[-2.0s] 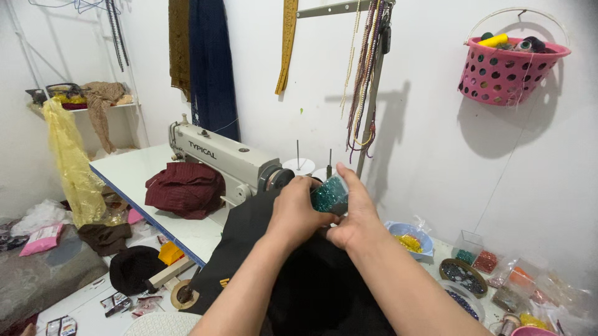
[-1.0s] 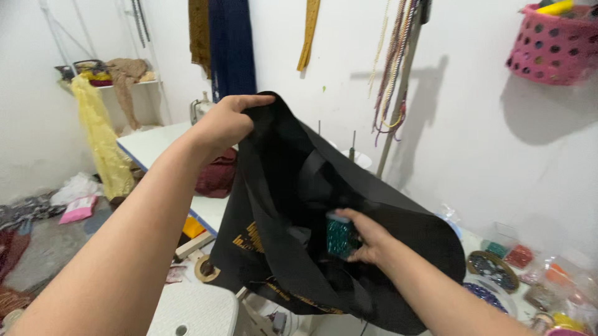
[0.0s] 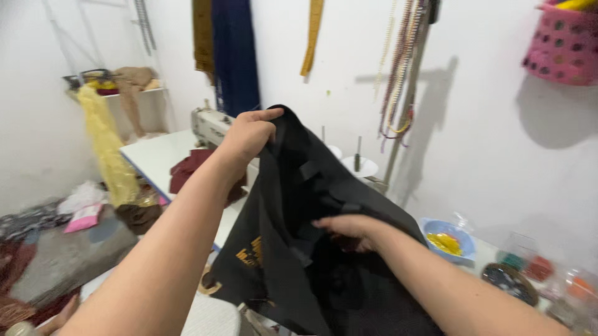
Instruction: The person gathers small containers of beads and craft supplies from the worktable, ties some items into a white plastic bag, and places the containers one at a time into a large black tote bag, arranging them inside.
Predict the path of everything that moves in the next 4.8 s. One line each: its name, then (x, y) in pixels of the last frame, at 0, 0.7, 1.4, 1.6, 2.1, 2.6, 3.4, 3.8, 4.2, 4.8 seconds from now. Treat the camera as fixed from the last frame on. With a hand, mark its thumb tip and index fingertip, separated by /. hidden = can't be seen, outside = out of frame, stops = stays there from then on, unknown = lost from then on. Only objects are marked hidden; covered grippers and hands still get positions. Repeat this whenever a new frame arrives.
black tote bag: (308, 243) (341, 268) (334, 259) (331, 258) (324, 250) (333, 248) (336, 277) (321, 274) (299, 279) (289, 274)
small clear box of red beads: (541, 265) (541, 265) (541, 265) (541, 265) (534, 259) (541, 196) (355, 157) (315, 155) (290, 161) (276, 157)
left hand: (270, 139)/(283, 112) (350, 159)/(344, 144) (352, 165)/(347, 159) (346, 165)/(343, 162) (340, 161)/(337, 165) (322, 162)/(337, 147) (346, 161)/(338, 178) (320, 175)/(316, 182) (311, 177)/(292, 183) (296, 165)/(301, 189)
right hand: (317, 223)/(325, 230) (546, 184)/(521, 191) outside (591, 259)/(588, 251) (532, 269)/(532, 240) (532, 195)/(556, 177) (365, 134)/(362, 123) (314, 178)/(320, 118) (295, 197)/(305, 123) (277, 193)/(319, 124)

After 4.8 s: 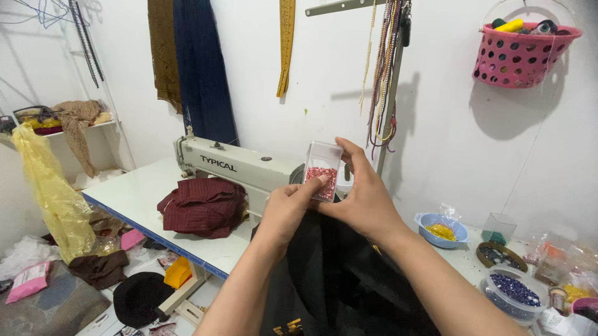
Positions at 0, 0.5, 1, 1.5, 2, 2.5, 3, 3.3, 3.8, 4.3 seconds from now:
black tote bag: (332, 280) (328, 277) (323, 276) (326, 279) (340, 251) (335, 250) (333, 250) (348, 265) (352, 261) (346, 253)
small clear box of red beads: (321, 171) (305, 170) (300, 171) (318, 182) (340, 238) (300, 225) hidden hidden hidden hidden
left hand: (323, 178)/(325, 199) (298, 171)/(311, 197) (278, 166)/(300, 189) (296, 165)/(306, 189) (259, 176)/(277, 151) (241, 211)/(264, 173) (254, 207)/(266, 181) (307, 187)/(301, 168) (360, 183)/(341, 173) (353, 181)/(329, 176)
right hand: (311, 205)/(340, 139) (308, 174)/(319, 134) (343, 162)/(346, 173) (327, 168)/(334, 146) (341, 235)/(343, 215) (298, 232)/(304, 221) (296, 226)/(297, 227) (341, 217)/(336, 224) (531, 186)/(515, 190) (560, 232)/(561, 226)

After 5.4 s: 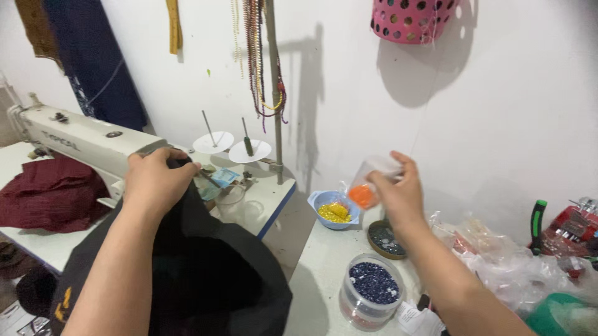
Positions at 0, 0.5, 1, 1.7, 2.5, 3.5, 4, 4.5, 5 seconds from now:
black tote bag: (182, 271) (171, 287) (171, 287) (171, 287) (171, 287) (147, 271) (144, 272) (151, 275) (166, 251)
small clear box of orange beads: (371, 185) (273, 207) (238, 211) (230, 195) (182, 231) (103, 231) hidden hidden hidden
left hand: (197, 168)/(180, 158) (201, 160)/(199, 138) (243, 235)/(243, 187) (241, 221)/(234, 171) (123, 232)/(97, 167) (38, 175)/(46, 197) (35, 171)/(57, 197) (46, 179)/(54, 172) (56, 132)/(71, 127)
right hand: (370, 177)/(393, 155) (268, 187)/(300, 163) (268, 167)/(244, 180) (245, 161)/(237, 179) (161, 210)/(192, 204) (91, 216)/(130, 197) (145, 252)/(152, 217) (140, 246)/(154, 225) (100, 295)/(116, 283)

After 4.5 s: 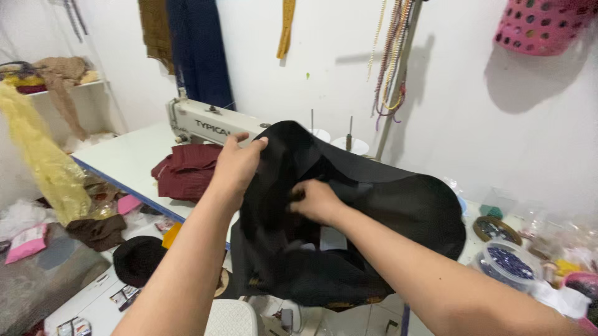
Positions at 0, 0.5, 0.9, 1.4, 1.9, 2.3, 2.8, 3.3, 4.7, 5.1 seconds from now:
black tote bag: (336, 224) (334, 209) (326, 218) (324, 225) (321, 233) (322, 244) (330, 223) (327, 206) (314, 212) (305, 211)
left hand: (261, 143)/(252, 140) (263, 108)/(264, 106) (288, 96)/(290, 93) (281, 151)/(269, 141) (277, 131)/(271, 148) (276, 151)/(267, 148) (271, 109)/(268, 116) (228, 227)/(228, 242) (263, 240)/(256, 251) (253, 242)/(246, 249)
right hand: (291, 208)/(294, 194) (285, 239)/(283, 235) (311, 259)/(296, 234) (308, 256)/(288, 231) (311, 256)/(277, 235) (307, 268)/(289, 219) (278, 263)/(295, 242) (299, 177)/(298, 171) (291, 242)/(295, 233) (293, 247)/(293, 234)

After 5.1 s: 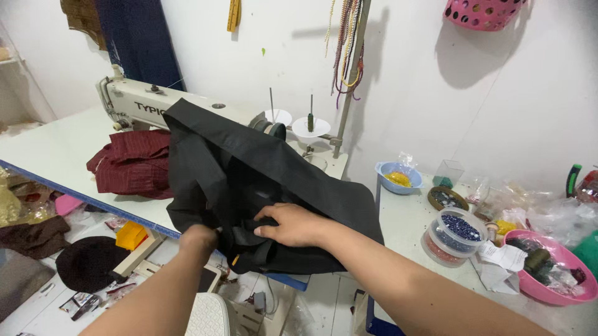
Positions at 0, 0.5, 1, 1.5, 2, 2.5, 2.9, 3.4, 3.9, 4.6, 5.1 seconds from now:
black tote bag: (271, 196) (269, 201) (268, 212) (260, 214) (240, 218) stops
round clear tub of dark blue beads: (460, 230) (460, 230) (460, 230) (460, 230) (460, 230) (454, 225) (450, 219) (421, 206) (416, 202) (423, 201) (431, 202)
round clear tub of red-orange beads: (445, 251) (445, 251) (445, 251) (445, 251) (445, 251) (445, 251) (441, 248) (423, 227) (421, 223) stops
left hand: (218, 232)/(211, 239) (218, 227)/(224, 235) (189, 189)/(197, 194) (134, 187)/(137, 197) (220, 126)/(215, 122) (434, 189)/(431, 181) (436, 251)/(401, 219) (436, 235)/(401, 199) (432, 236)/(398, 196) (433, 231)/(400, 203) (432, 233)/(404, 205)
right hand: (257, 234)/(258, 220) (258, 234)/(260, 222) (255, 205)/(256, 205) (339, 113)/(317, 123) (410, 177)/(401, 185) (435, 239)/(448, 199) (433, 231)/(431, 196) (409, 220)/(398, 190) (404, 218)/(395, 187) (412, 218)/(395, 185) (420, 218)/(396, 187)

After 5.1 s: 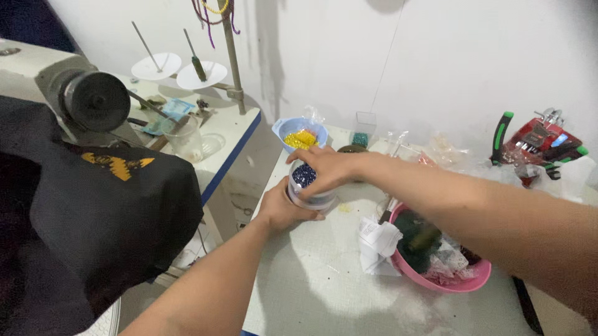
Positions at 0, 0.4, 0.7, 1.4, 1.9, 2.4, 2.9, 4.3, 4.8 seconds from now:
round clear tub of dark blue beads: (310, 182) (308, 183) (313, 181) (311, 180) (311, 184) (311, 181) (307, 184) (306, 200) (346, 167)
round clear tub of red-orange beads: (312, 203) (308, 202) (313, 201) (311, 201) (309, 203) (310, 203) (306, 204) (305, 218) (304, 216)
left hand: (321, 218)/(301, 182) (319, 220)/(303, 186) (319, 221)/(305, 185) (317, 223)/(300, 185) (318, 223)/(299, 182) (316, 224)/(303, 183) (315, 225)/(300, 185) (310, 242)/(304, 195) (304, 252)/(290, 199)
right hand: (303, 201)/(287, 161) (318, 209)/(287, 166) (300, 191)/(326, 156) (299, 195)/(324, 161) (324, 205)/(286, 171) (284, 184)/(317, 140) (295, 203)/(304, 159) (325, 221)/(280, 188) (354, 190)/(321, 147)

